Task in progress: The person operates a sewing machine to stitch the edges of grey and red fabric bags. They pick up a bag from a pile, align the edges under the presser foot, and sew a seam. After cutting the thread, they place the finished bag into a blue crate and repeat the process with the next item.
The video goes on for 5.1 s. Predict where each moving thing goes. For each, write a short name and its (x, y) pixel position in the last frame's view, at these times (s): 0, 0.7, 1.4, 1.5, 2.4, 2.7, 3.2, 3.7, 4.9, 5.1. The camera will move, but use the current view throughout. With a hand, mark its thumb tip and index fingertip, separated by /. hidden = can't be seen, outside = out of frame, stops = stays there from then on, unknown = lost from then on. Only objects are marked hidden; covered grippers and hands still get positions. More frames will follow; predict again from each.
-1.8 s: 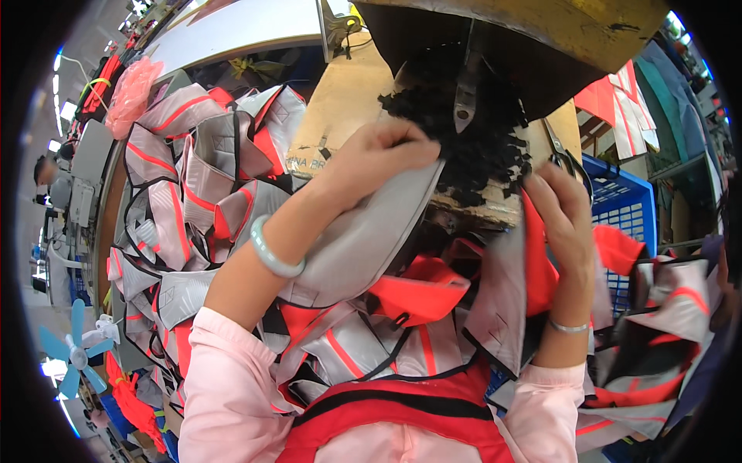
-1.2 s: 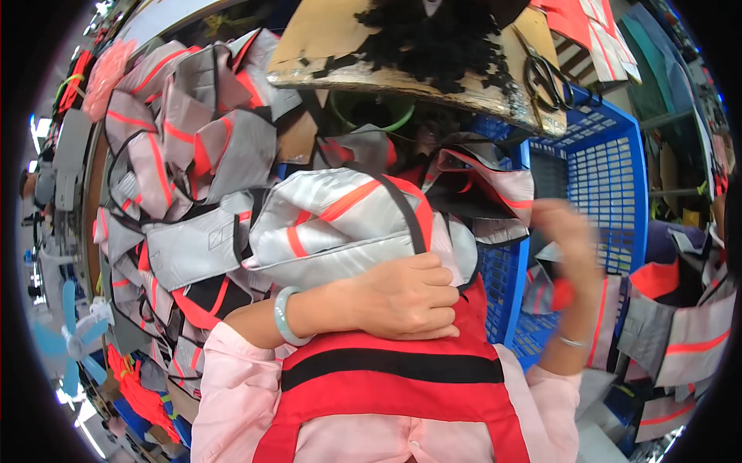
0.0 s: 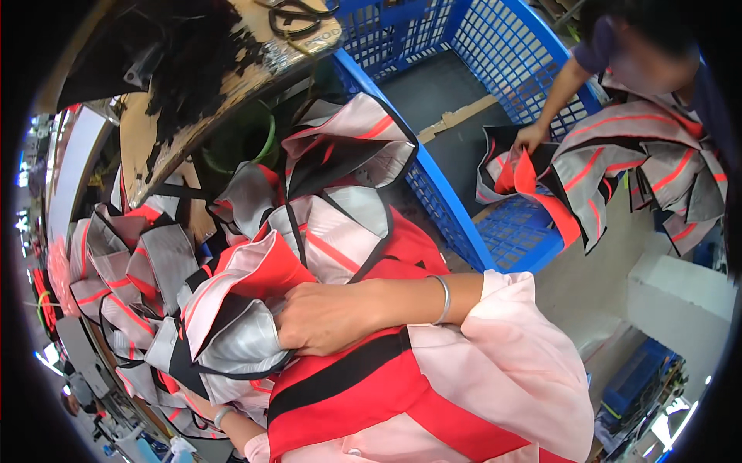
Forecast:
grey and red fabric bag with black trim: (249, 307) (264, 233) (285, 204) (302, 205) (277, 250) (248, 218) (246, 211) (230, 189) (195, 162) (194, 159)
grey and red fabric bag with black trim: hidden (159, 390) (203, 317) stops
left hand: (172, 387)/(179, 380) outside (308, 271)/(267, 230) (330, 272)/(276, 225) (289, 252)/(277, 228) (226, 184)/(232, 161) (231, 184)/(241, 180) (202, 138)/(203, 130) (166, 104)/(179, 101) (165, 104)/(177, 101)
right hand: (299, 352)/(300, 340) (327, 221)/(313, 195) (330, 178)/(320, 163) (353, 169)/(344, 163) (309, 251)/(309, 232) (262, 181)/(267, 149) (255, 160)/(255, 145) (231, 117)/(237, 101) (184, 91)/(194, 81) (183, 86)/(190, 79)

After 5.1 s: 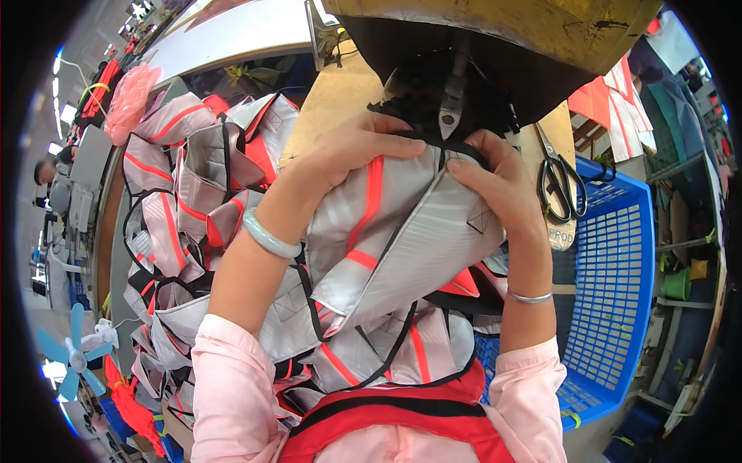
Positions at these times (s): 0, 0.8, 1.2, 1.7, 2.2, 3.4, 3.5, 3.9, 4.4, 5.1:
grey and red fabric bag with black trim: (400, 231) (393, 269) (461, 344) (452, 341) (417, 311) (402, 233) (403, 229) (421, 312) (440, 332) (426, 350)
left hand: (415, 147)/(413, 142) (420, 190)/(417, 176) (455, 341)/(459, 318) (460, 326)/(466, 308) (423, 287)/(420, 266) (413, 152)/(398, 130) (413, 144)/(405, 132) (486, 270)/(459, 263) (399, 324)/(416, 284) (401, 290)/(407, 264)
right hand: (456, 165)/(460, 159) (517, 255)/(496, 239) (492, 371)/(496, 340) (471, 340)/(487, 311) (481, 281)/(476, 267) (463, 153)/(459, 151) (471, 149)/(465, 147) (426, 316)/(420, 281) (429, 321)/(436, 309) (479, 294)/(476, 276)

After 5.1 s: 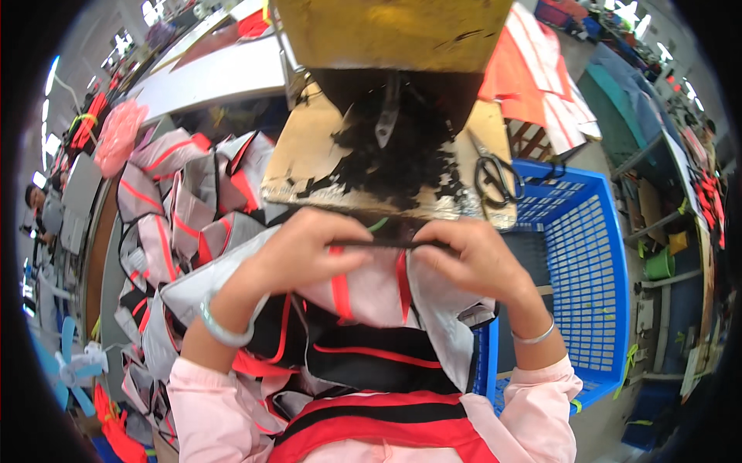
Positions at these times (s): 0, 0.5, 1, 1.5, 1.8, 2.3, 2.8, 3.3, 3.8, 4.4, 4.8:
grey and red fabric bag with black trim: (388, 313) (391, 260) (391, 252) (391, 250) (389, 276) (420, 332) (430, 313) (442, 337) (469, 332) (464, 342) (456, 348)
grey and red fabric bag with black trim: (232, 295) (232, 295) (232, 295) (232, 295) (232, 295) (283, 311) (255, 321) (304, 326) (327, 334) (320, 375) (322, 375)
left hand: (361, 261)/(364, 242) (358, 180)/(350, 180) (361, 163)/(354, 167) (357, 152)/(351, 161) (346, 191)/(343, 191) (415, 286)/(425, 269) (324, 327)/(320, 301) (390, 331)/(385, 331) (396, 299)/(391, 295) (401, 401)/(371, 392) (382, 368)/(381, 349)
right hand: (424, 257)/(421, 245) (405, 183)/(408, 180) (403, 164)/(404, 163) (409, 157)/(409, 157) (502, 257)/(501, 255) (388, 314)/(373, 257) (372, 309)/(354, 276) (435, 309)/(449, 267) (553, 404)/(554, 383) (572, 285)/(564, 276) (433, 391)/(437, 378)

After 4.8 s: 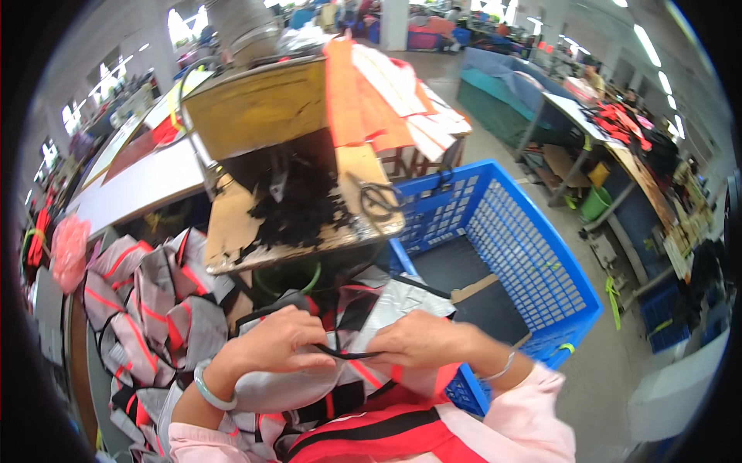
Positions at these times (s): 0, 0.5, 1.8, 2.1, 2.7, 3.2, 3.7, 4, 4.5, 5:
grey and red fabric bag with black trim: (400, 341) (363, 294) (348, 263) (354, 256) (459, 285) (459, 285) hidden hidden hidden hidden
grey and red fabric bag with black trim: (284, 382) (238, 319) (246, 268) (243, 268) (298, 337) (332, 340) (347, 342) (295, 360) (360, 339) (368, 337)
grey and red fabric bag with black trim: hidden hidden hidden hidden hidden (223, 416) (252, 417) (201, 453) (238, 412) (237, 375)
left hand: (330, 364)/(323, 350) (274, 267)/(275, 267) (266, 219)/(266, 222) (260, 216)/(259, 222) (348, 294)/(341, 285) (239, 445)/(206, 412) (233, 460)/(212, 456) (316, 425)/(291, 421) (373, 379)/(359, 373) (329, 306)/(328, 266)
right hand: (375, 364)/(376, 356) (314, 253)/(311, 249) (298, 211)/(300, 210) (305, 206)/(308, 201) (355, 323)/(348, 289) (372, 320)/(362, 311) (422, 288)/(407, 289) (400, 283)/(385, 287) (408, 289)/(397, 288) (427, 284)/(406, 272)

